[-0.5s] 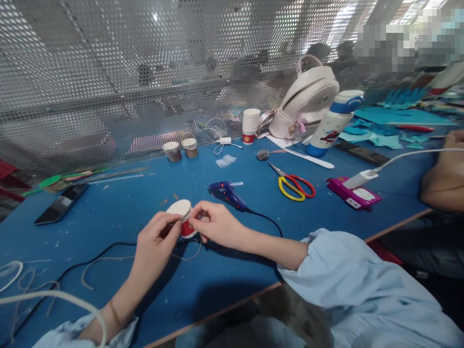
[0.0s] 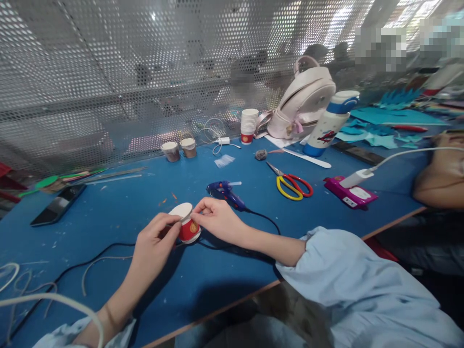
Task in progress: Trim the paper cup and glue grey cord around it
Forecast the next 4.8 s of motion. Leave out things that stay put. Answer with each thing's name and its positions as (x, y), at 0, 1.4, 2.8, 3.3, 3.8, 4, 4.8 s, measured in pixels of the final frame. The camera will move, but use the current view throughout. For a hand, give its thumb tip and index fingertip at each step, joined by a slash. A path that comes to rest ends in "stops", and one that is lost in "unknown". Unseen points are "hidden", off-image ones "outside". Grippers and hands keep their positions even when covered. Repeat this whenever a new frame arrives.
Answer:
red and white paper cup: (186, 222) (186, 220) (186, 221) (186, 223) (183, 221) (182, 217) (179, 211)
grey cord: (109, 258) (108, 256) (112, 256) (113, 255) (116, 255) (117, 258) (160, 245)
left hand: (182, 222)/(185, 224) (176, 224)/(184, 220) (180, 226)/(181, 230) (180, 227)/(183, 229) (177, 223)/(177, 223) (171, 218)/(170, 217) (166, 216)/(166, 216)
right hand: (191, 216)/(194, 218) (194, 220)/(185, 221) (194, 218)/(192, 220) (195, 220)/(193, 222) (195, 235)/(193, 236) (200, 252)/(202, 241) (218, 197)/(220, 199)

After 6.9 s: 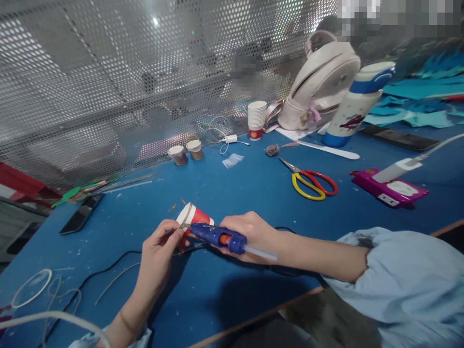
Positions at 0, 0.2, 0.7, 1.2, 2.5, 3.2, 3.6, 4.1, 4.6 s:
red and white paper cup: (194, 219) (195, 224) (196, 225) (197, 225) (193, 221) (188, 219) (188, 221) (195, 228) (197, 229)
grey cord: (178, 253) (178, 254) (178, 254) (178, 255) (180, 253) (184, 252) (188, 252) (188, 252) (188, 256)
blue hot glue gun: (220, 238) (225, 221) (227, 218) (228, 214) (233, 191) (239, 194) stops
left hand: (184, 228)/(183, 231) (183, 229)/(182, 232) (183, 229)/(181, 232) (181, 230)/(182, 233) (180, 227)/(178, 230) (184, 230)/(184, 232) (187, 234)/(188, 234) (190, 237)/(194, 237) (188, 236)/(193, 238)
right hand: (220, 246)/(222, 238) (218, 230)/(228, 229) (217, 226)/(232, 229) (217, 223)/(232, 226) (227, 198)/(236, 201) (202, 231)/(205, 226) (199, 233)/(201, 231) (200, 224)/(203, 226) (204, 219)/(206, 221)

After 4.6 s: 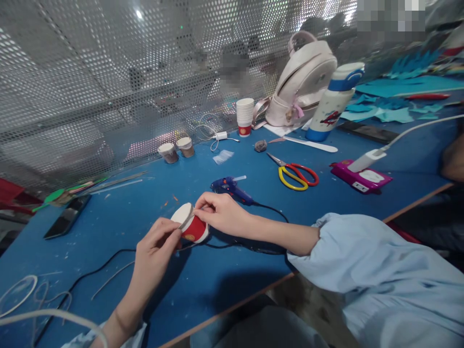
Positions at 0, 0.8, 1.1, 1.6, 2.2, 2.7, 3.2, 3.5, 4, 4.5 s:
red and white paper cup: (190, 222) (191, 230) (189, 217) (186, 219) (188, 222) (189, 225) (181, 214) stops
blue hot glue gun: (229, 188) (229, 188) (229, 188) (229, 188) (229, 188) (229, 188) (229, 188) (229, 188) (215, 197) (207, 223)
left hand: (181, 230)/(186, 231) (178, 233)/(182, 237) (175, 230)/(184, 225) (182, 229)/(185, 233) (185, 230)/(187, 236) (183, 230)/(185, 232) (172, 222)/(170, 221) (168, 220)/(166, 219) (171, 219)/(168, 219) (176, 220)/(173, 221)
right hand: (196, 212)/(198, 215) (199, 217)/(190, 219) (197, 220)/(191, 225) (195, 227)/(190, 226) (198, 221)/(199, 227) (200, 220)/(198, 225) (227, 231)/(227, 224) (240, 191)/(250, 189) (211, 206)/(217, 206) (203, 233)/(211, 226)

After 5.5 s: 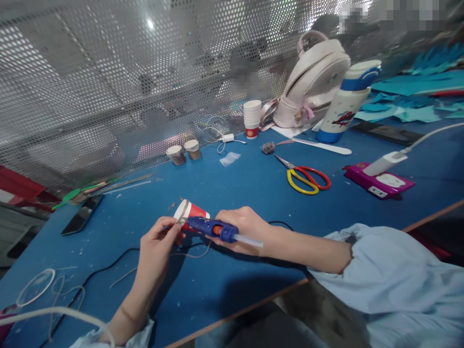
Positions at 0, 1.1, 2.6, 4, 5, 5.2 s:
red and white paper cup: (191, 215) (190, 217) (193, 215) (185, 216) (189, 223) (191, 225)
blue hot glue gun: (214, 229) (219, 215) (216, 231) (230, 195) stops
left hand: (183, 223)/(181, 225) (181, 224)/(179, 226) (181, 225)/(180, 227) (178, 225)/(178, 224) (184, 230)/(188, 229) (185, 230)/(188, 232)
right hand: (212, 238)/(217, 230) (211, 225)/(226, 226) (212, 240)/(220, 233) (208, 225)/(212, 222) (197, 220)/(197, 224) (200, 219)/(198, 224)

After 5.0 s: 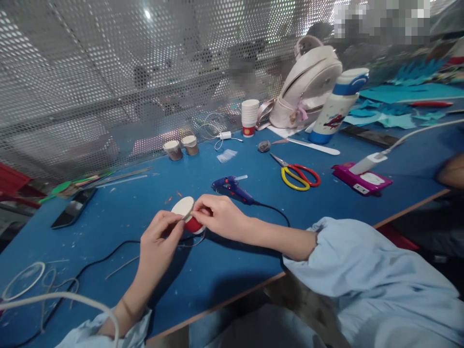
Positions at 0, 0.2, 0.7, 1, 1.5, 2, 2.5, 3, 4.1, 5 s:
red and white paper cup: (188, 216) (189, 217) (193, 219) (194, 220) (195, 222) (194, 224) (194, 227) (190, 219) (183, 214) (179, 214)
grey cord: (187, 246) (186, 246) (184, 243) (182, 243) (181, 244) (179, 246) (183, 249) (182, 243) (194, 252) (195, 252)
blue hot glue gun: (230, 188) (230, 188) (230, 188) (230, 188) (230, 188) (230, 188) (230, 188) (230, 188) (230, 188) (208, 212)
left hand: (183, 222)/(186, 221) (184, 221)/(187, 224) (184, 222)/(185, 225) (184, 221)/(184, 226) (181, 222)/(183, 228) (178, 224)/(182, 229) (185, 223)/(189, 225) (182, 223)/(184, 229) (173, 218)/(173, 217) (173, 220)/(174, 217)
right hand: (196, 213)/(196, 216) (198, 212)/(197, 216) (199, 208)/(199, 212) (200, 208)/(200, 211) (201, 207)/(198, 207) (202, 211)/(192, 213) (197, 216)/(189, 220) (199, 216)/(197, 220) (241, 204)/(254, 209) (207, 223)/(213, 222)

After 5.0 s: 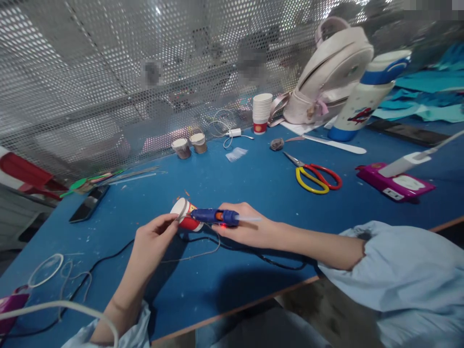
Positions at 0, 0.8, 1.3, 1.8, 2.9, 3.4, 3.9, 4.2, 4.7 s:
red and white paper cup: (186, 215) (190, 215) (194, 216) (195, 216) (195, 217) (195, 218) (191, 212) (192, 212) (192, 216)
blue hot glue gun: (216, 217) (217, 223) (221, 215) (223, 214) (223, 216) (235, 184) (240, 188) stops
left hand: (180, 221)/(181, 218) (182, 222)/(182, 218) (182, 222)/(181, 218) (181, 222)/(181, 219) (184, 223)/(183, 219) (181, 222)/(179, 219) (181, 221)/(180, 217) (186, 222)/(185, 220) (188, 225)/(191, 224)
right hand: (215, 226)/(221, 225) (216, 233)/(219, 227) (217, 225)/(224, 224) (217, 223)/(225, 222) (218, 225)/(226, 223) (226, 194)/(228, 200) (247, 197)/(263, 198) (208, 218)/(207, 215) (201, 223)/(202, 222)

